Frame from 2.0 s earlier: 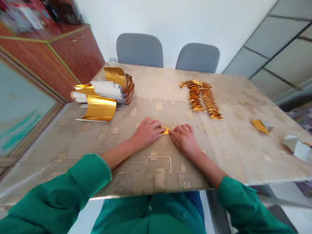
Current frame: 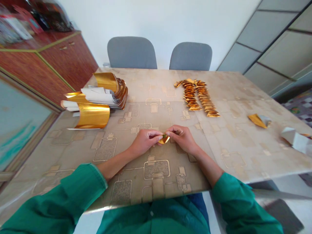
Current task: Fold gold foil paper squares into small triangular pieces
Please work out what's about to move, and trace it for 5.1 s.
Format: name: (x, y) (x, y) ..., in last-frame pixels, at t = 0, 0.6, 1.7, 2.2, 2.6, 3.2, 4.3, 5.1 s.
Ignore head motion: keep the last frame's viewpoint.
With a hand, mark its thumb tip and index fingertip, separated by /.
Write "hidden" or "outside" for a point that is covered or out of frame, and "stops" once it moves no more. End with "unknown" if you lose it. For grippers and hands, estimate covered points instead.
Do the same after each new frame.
small folded gold foil piece: (164, 138) (165, 135) (166, 137) (167, 137) (166, 135) (159, 128) (162, 133) (161, 131)
left hand: (162, 137)/(165, 138) (162, 136)/(165, 136) (162, 138)/(164, 137) (164, 138)/(164, 138) (162, 138)/(165, 136) (161, 130)/(160, 130) (163, 137)/(162, 130) (160, 134)/(156, 132)
right hand: (165, 132)/(166, 136) (168, 132)/(169, 136) (167, 133)/(168, 138) (171, 132)/(167, 134) (172, 130)/(168, 132) (167, 136)/(161, 132) (166, 135)/(162, 131) (167, 134)/(164, 130)

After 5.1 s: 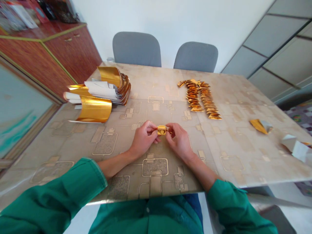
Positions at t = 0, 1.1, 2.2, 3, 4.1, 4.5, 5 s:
small folded gold foil piece: (162, 130) (161, 131) (163, 133) (163, 132) (162, 131) (163, 131) (199, 117)
right hand: (168, 133)/(165, 129) (168, 134)/(165, 133) (169, 133)/(166, 132) (168, 133)/(166, 132) (168, 133)/(166, 132) (168, 131)/(167, 130) (205, 117)/(205, 117)

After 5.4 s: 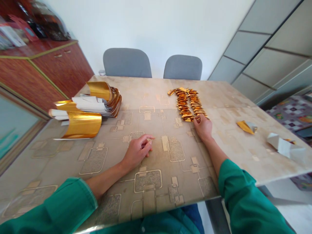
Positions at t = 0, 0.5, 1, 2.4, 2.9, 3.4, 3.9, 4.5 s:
gold foil sheet with white back: (99, 90) (99, 90) (99, 90) (99, 90) (96, 90) (92, 87) (153, 146) (151, 147)
left hand: (152, 142)/(154, 140) (151, 144)/(155, 143) (151, 144)/(155, 143) (91, 93)/(97, 96) (93, 89)/(80, 92) (89, 83)/(79, 84) (143, 138)/(147, 138) (146, 137)/(150, 131)
right hand: (196, 120)/(195, 119) (194, 122)/(194, 119) (190, 124)/(188, 121) (186, 127)/(182, 126) (186, 127)/(181, 126) (186, 126)/(182, 125) (174, 130)/(165, 123) (164, 148)/(157, 149)

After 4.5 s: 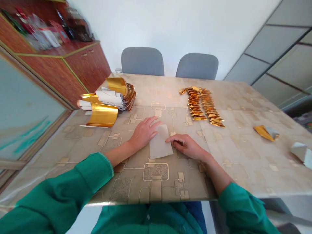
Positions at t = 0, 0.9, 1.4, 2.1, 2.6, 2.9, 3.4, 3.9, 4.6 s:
gold foil sheet with white back: (160, 142) (164, 147) (164, 152) (166, 154) (165, 153) (166, 149) (165, 147) (165, 140) (165, 141)
left hand: (156, 131)/(160, 127) (162, 153)/(168, 150) (162, 153)/(166, 152) (160, 153)/(165, 151) (162, 167)/(163, 150) (161, 156)/(164, 151) (158, 149)/(161, 149) (162, 152)/(169, 145) (165, 165)/(168, 146)
right hand: (173, 144)/(166, 143) (171, 149)/(173, 151) (172, 158)/(172, 159) (176, 164)/(174, 167) (174, 166)/(174, 166) (168, 162)/(163, 157) (168, 144)/(167, 146) (166, 137)/(169, 138) (170, 135)/(170, 134)

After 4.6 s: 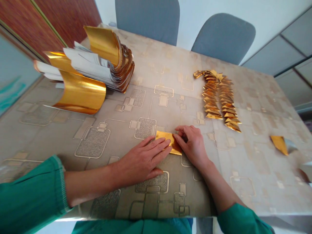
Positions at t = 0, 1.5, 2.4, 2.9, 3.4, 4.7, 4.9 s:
gold foil sheet with white back: (169, 142) (169, 142) (168, 143) (171, 143) (168, 139) stops
left hand: (164, 172)/(171, 149) (157, 178)/(171, 153) (147, 170)/(157, 152) (160, 154)/(159, 150) (164, 150)/(161, 144) (165, 163)/(170, 143) (165, 163)/(170, 143)
right hand: (175, 134)/(175, 132) (171, 165)/(169, 154) (170, 167)/(169, 155) (175, 159)/(175, 153) (173, 148)/(171, 149) (174, 134)/(175, 137) (174, 134)/(176, 137)

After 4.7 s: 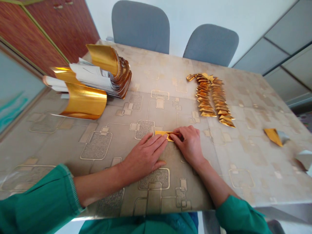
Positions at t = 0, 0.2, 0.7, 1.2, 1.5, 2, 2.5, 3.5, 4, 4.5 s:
left hand: (166, 161)/(169, 142) (166, 161)/(169, 142) (165, 161)/(169, 143) (164, 161)/(168, 142) (164, 159)/(168, 142) (155, 156)/(160, 142) (153, 158)/(159, 142) (159, 142)/(162, 135) (158, 141)/(162, 134) (158, 148)/(156, 148)
right hand: (172, 133)/(174, 136) (171, 133)/(174, 136) (171, 132)/(174, 136) (169, 151)/(167, 144) (168, 150)/(167, 139) (174, 153)/(173, 142) (177, 151)/(176, 144) (175, 141)/(177, 145) (175, 139)/(171, 132) (173, 146)/(172, 149)

